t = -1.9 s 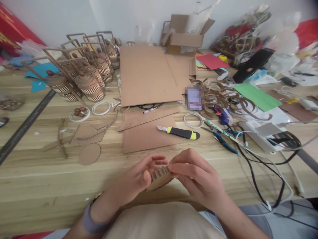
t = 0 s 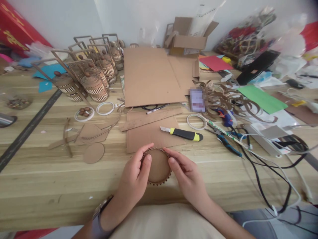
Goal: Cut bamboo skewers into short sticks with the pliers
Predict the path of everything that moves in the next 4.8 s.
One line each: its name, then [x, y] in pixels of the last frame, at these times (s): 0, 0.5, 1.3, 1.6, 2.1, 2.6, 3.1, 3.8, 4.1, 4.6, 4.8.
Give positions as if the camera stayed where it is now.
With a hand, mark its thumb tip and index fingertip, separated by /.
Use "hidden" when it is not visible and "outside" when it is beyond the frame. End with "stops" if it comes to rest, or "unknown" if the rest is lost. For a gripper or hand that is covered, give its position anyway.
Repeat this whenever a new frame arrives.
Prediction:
round cardboard lid with corrugated rim: [158, 166] [158, 161] [163, 159] [161, 160] [150, 155] [150, 140] [137, 124] stops
flat cardboard disc: [94, 153] [94, 153] [94, 153] [94, 153] [94, 153] [94, 153] [99, 150] [148, 156] [152, 154] [151, 156] [151, 157]
long corrugated cardboard strip: [103, 131] [103, 131] [103, 131] [103, 131] [103, 131] [103, 131] [103, 131] [103, 131] [103, 131] [111, 123] [111, 120]
left hand: [149, 153]/[152, 145] [157, 167]/[154, 140] [164, 176]/[160, 137] [165, 174]/[155, 136] [158, 165]/[140, 133] [132, 153]/[121, 138] [106, 151]/[100, 148] [149, 164]/[148, 158] [131, 145]/[131, 139] [100, 134]/[103, 137] [102, 137]/[104, 138]
right hand: [169, 159]/[161, 151] [169, 151]/[161, 143] [176, 144]/[160, 140] [175, 145]/[159, 140] [164, 150]/[156, 145] [156, 136]/[157, 132] [169, 135]/[166, 134] [178, 133]/[173, 127] [177, 133]/[172, 127] [154, 171]/[148, 149] [153, 168]/[147, 149]

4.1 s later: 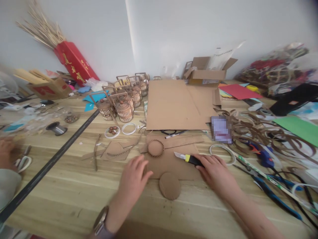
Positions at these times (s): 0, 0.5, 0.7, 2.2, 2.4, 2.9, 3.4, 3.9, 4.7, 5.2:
flat cardboard disc: [169, 185] [167, 187] [168, 188] [169, 162] stops
long corrugated cardboard strip: [125, 151] [133, 143] [134, 142] [218, 227] [202, 216] [202, 216] [203, 212] [189, 202] [209, 201] [211, 201]
roll of white double-sided tape: [222, 154] [222, 154] [222, 154] [207, 163] [197, 171] [214, 175] outside [205, 227] [194, 223] [193, 224]
left hand: [148, 170]/[149, 163] [123, 153]/[124, 155] [124, 157]/[125, 158] [183, 193]/[186, 194] [180, 178]/[184, 173] [172, 178]/[178, 174] [163, 194]/[168, 199] [162, 199]/[166, 204] [158, 200]/[165, 196] [160, 201]/[165, 201]
right hand: [198, 164]/[192, 156] [170, 208]/[165, 177] [169, 202]/[164, 177] [211, 179]/[207, 178] [200, 188]/[195, 188] [218, 187]/[214, 191] [210, 209]/[218, 223] [185, 200]/[190, 209] [175, 198]/[176, 205] [175, 197]/[176, 203]

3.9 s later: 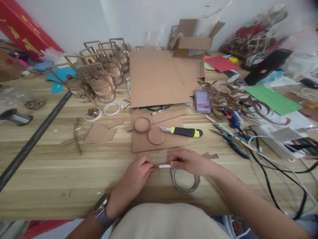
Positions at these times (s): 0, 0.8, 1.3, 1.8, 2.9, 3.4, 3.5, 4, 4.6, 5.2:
long corrugated cardboard strip: [174, 164] [189, 160] [191, 160] [192, 159] [192, 159] [193, 158] [193, 158] [178, 163] [182, 162] [182, 162]
roll of white double-sided tape: [186, 178] [177, 177] [176, 178] [176, 178] [176, 177] [177, 176] [178, 176] [194, 168] [205, 172] [205, 172]
left hand: [151, 166]/[155, 169] [148, 168]/[154, 163] [149, 168]/[154, 167] [150, 167]/[152, 171] [154, 170]/[155, 173] [155, 170]/[158, 172] [155, 170]/[158, 172] [155, 170]/[158, 172] [155, 170]/[161, 167] [154, 171]/[161, 166]
right hand: [171, 163]/[174, 169] [162, 163]/[163, 168] [162, 162]/[163, 167] [163, 162]/[164, 167] [162, 160]/[164, 166] [161, 161]/[163, 166] [162, 160]/[164, 166] [179, 158]/[181, 167] [186, 159]/[189, 162] [186, 159]/[188, 162]

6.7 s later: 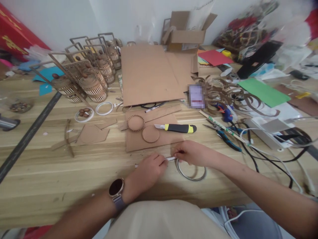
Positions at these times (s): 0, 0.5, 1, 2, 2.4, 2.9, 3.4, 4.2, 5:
long corrugated cardboard strip: [171, 159] [174, 158] [175, 158] [165, 159] [174, 157] [180, 157] [148, 163] [181, 156] [177, 157]
roll of white double-sided tape: [191, 168] [207, 164] [211, 167] [202, 165] [202, 166] [204, 163] [212, 162] [211, 161] [199, 159]
left hand: [164, 166]/[165, 165] [161, 165]/[169, 159] [161, 165]/[170, 160] [150, 165]/[160, 160] [166, 162]/[167, 162] [173, 163]/[174, 163] [175, 163]/[176, 162] [175, 156]/[179, 153] [177, 156]/[180, 161]
right hand: [178, 154]/[177, 162] [191, 153]/[191, 159] [192, 154]/[193, 157] [182, 153]/[184, 156] [183, 153]/[184, 156] [186, 153]/[189, 160] [194, 153]/[196, 157] [194, 153]/[195, 156] [189, 155]/[190, 160]

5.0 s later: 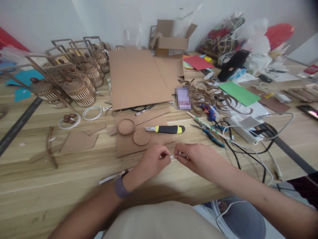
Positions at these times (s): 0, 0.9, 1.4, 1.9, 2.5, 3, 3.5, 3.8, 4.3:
long corrugated cardboard strip: [168, 157] [161, 157] [118, 169] [158, 158] [159, 154] [172, 151] [179, 158] [194, 165] [196, 179]
roll of white double-sided tape: [188, 158] [177, 165] [177, 171] [195, 141] [191, 142] stops
left hand: [167, 157]/[170, 161] [166, 159]/[164, 163] [168, 172]/[170, 177] [154, 156]/[162, 144] [144, 158]/[151, 157] [136, 161]/[143, 163] [148, 161]/[151, 158] [149, 160]/[149, 168] [148, 160]/[149, 168]
right hand: [179, 155]/[179, 159] [192, 153]/[187, 159] [178, 172]/[170, 157] [189, 146]/[189, 141] [180, 145]/[182, 151] [210, 138]/[203, 142] [160, 156]/[158, 161] [155, 159]/[155, 162] [155, 159]/[154, 167]

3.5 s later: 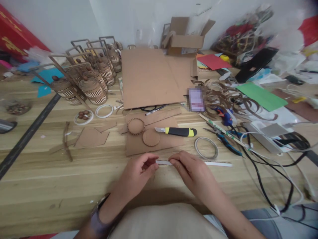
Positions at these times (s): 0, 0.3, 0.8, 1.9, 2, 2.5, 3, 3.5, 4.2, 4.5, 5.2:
long corrugated cardboard strip: [191, 163] [208, 173] [210, 188] [191, 179] [192, 179] [180, 176] [178, 176] [179, 175] hidden hidden [186, 185]
black-handled scissors: [150, 109] [150, 109] [150, 109] [150, 109] [150, 109] [150, 109] [146, 108] [154, 112] [145, 151] [146, 154] [187, 162]
left hand: [157, 164]/[160, 161] [159, 162]/[159, 171] [158, 163]/[159, 170] [159, 157]/[155, 165] [160, 158]/[156, 165] [160, 159]/[156, 165] [162, 160]/[156, 165] [151, 153]/[151, 160] [147, 153]/[148, 162] [150, 157]/[152, 165] [155, 157]/[156, 156]
right hand: [170, 159]/[168, 164] [165, 162]/[165, 164] [165, 161]/[164, 171] [188, 126]/[186, 127] [176, 122]/[173, 123] [145, 111]/[143, 104] [145, 109]/[144, 105] [160, 113]/[156, 108] [154, 150]/[151, 152] [152, 148]/[152, 157] [182, 168]/[179, 152]

